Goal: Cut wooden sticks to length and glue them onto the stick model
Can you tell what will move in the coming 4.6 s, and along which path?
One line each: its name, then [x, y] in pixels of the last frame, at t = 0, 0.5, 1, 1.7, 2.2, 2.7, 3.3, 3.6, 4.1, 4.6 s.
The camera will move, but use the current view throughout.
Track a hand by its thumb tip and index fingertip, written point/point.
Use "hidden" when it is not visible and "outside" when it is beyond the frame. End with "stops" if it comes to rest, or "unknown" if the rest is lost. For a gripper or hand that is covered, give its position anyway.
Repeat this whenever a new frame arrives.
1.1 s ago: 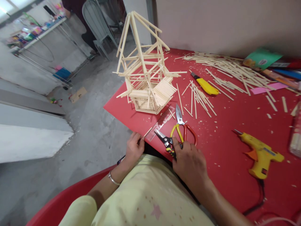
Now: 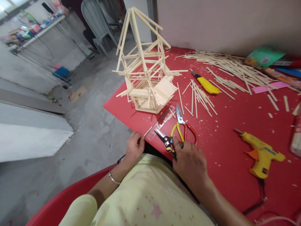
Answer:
black and yellow snips: [168, 144] [177, 156] [180, 153] [184, 150] [183, 150] [181, 154] [171, 147] [165, 150] [167, 148] [166, 148]
thin wooden stick: [146, 134] [156, 132] [171, 134] [177, 133] [173, 131] [168, 130] [143, 132] [145, 133] stops
left hand: [143, 137]/[144, 141] [154, 134]/[152, 137] [167, 135]/[164, 139] [173, 136]/[169, 144] [170, 133]/[168, 140] [166, 132]/[168, 134] [142, 135]/[142, 136] [142, 137]/[142, 138] [142, 139]/[144, 139] [142, 139]/[144, 140]
right hand: [179, 153]/[176, 138] [184, 172]/[179, 144] [187, 172]/[182, 142] [189, 168]/[184, 139] [188, 170]/[184, 140] [187, 178]/[176, 161] [175, 163]/[167, 154] [173, 164]/[171, 142] [175, 160]/[174, 142] [175, 160]/[174, 142]

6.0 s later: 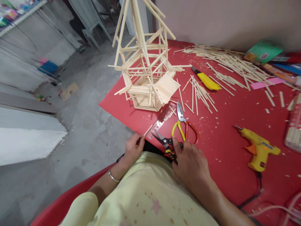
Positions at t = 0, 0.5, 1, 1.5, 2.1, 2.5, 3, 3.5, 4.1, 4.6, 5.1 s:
black and yellow snips: [167, 146] [168, 146] [168, 146] [167, 146] [171, 155] [171, 152] [172, 148] [173, 150] [177, 153] [180, 155] [201, 140]
thin wooden stick: [146, 132] [147, 133] [147, 133] [146, 133] [146, 131] [160, 131] [165, 132] [169, 131] [172, 134] [174, 131] [185, 106]
left hand: [144, 138]/[144, 139] [144, 138]/[144, 138] [144, 139]/[145, 139] [144, 139]/[145, 139] [142, 135]/[142, 137] [154, 135]/[154, 135] [160, 133]/[159, 137] [162, 135]/[162, 139] [166, 138]/[161, 144] [166, 135]/[167, 141] [187, 105]/[187, 111]
right hand: [177, 158]/[175, 140] [177, 158]/[175, 140] [177, 158]/[175, 140] [176, 158]/[175, 140] [177, 167]/[175, 144] [176, 169]/[174, 141] [177, 167]/[174, 139] [177, 166]/[174, 139] [179, 169]/[175, 140] [181, 176]/[174, 149] [204, 153]/[197, 142]

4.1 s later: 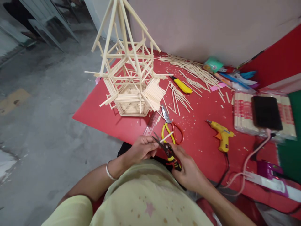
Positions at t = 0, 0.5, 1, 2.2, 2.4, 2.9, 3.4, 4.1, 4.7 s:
black and yellow snips: [170, 154] [174, 155] [189, 138] [200, 152] [193, 152] [192, 145] [179, 147] [162, 149] [159, 147]
thin wooden stick: [165, 138] [166, 135] [170, 109] hidden hidden hidden hidden hidden hidden
left hand: [160, 143]/[156, 150] [161, 140]/[161, 145] [172, 109]/[172, 113] [183, 115]/[183, 114] [163, 121]/[166, 119] [174, 106]/[174, 107] [188, 107]/[185, 107] [133, 146]/[135, 143] [139, 148]/[141, 142]
right hand: [175, 168]/[167, 143] [178, 176]/[167, 151] [194, 150]/[186, 141] [203, 173]/[197, 163] [199, 172]/[194, 165] [195, 163]/[191, 157] unknown

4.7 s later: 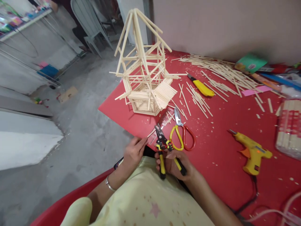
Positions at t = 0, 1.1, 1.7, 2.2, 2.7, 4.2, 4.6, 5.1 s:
black and yellow snips: [164, 146] [168, 139] [163, 141] stops
thin wooden stick: [147, 137] [139, 135] [138, 136] stops
left hand: [145, 144]/[148, 139] [140, 137]/[143, 133] [138, 137]/[140, 136] [139, 135]/[140, 137] [139, 135]/[139, 139] stops
right hand: [169, 158]/[163, 155] [174, 151]/[169, 147] [171, 153]/[162, 147] [172, 154]/[163, 148] [172, 154]/[163, 147] [171, 153]/[163, 147] stops

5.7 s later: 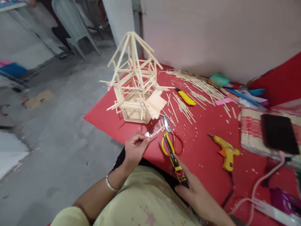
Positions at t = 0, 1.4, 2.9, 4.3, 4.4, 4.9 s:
black and yellow snips: [176, 164] [178, 158] [167, 144] [159, 153] stops
thin wooden stick: [150, 137] [169, 142] [139, 139] [133, 142] stops
left hand: [150, 138]/[147, 142] [168, 143]/[165, 151] [141, 139]/[144, 137] [131, 143]/[132, 145] stops
right hand: [178, 187]/[171, 158] [178, 173]/[177, 145] [171, 158]/[161, 147] [170, 164]/[157, 161] stops

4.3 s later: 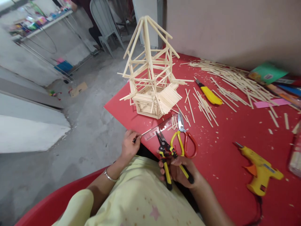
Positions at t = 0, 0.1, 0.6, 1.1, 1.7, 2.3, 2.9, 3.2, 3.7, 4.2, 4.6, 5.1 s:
black and yellow snips: [166, 151] [165, 151] [165, 150] [165, 150] [164, 150] [164, 150] [170, 165] [170, 161] [173, 155] [179, 153] [180, 153] [178, 154]
thin wooden stick: [142, 134] [142, 134] [142, 134] [143, 134] [142, 134] [142, 134] [144, 133] [158, 134] [175, 135] [179, 136] [181, 137] [178, 139]
left hand: [140, 135]/[141, 137] [140, 135]/[141, 137] [140, 135]/[142, 136] [140, 135]/[142, 136] [140, 135]/[142, 136] [140, 135]/[142, 136] [142, 134]/[143, 134] [156, 136]/[157, 136] [168, 136]/[168, 137] [172, 139]/[172, 142] [175, 141]/[168, 143] [170, 145]/[166, 144]
right hand: [175, 164]/[162, 158] [175, 164]/[162, 159] [175, 164]/[162, 160] [174, 164]/[163, 161] [175, 164]/[161, 158] [174, 164]/[161, 158] [172, 184]/[163, 166] [169, 180]/[171, 150] [171, 173]/[178, 145] [176, 171]/[187, 144] [176, 170]/[187, 144] [177, 171]/[184, 143]

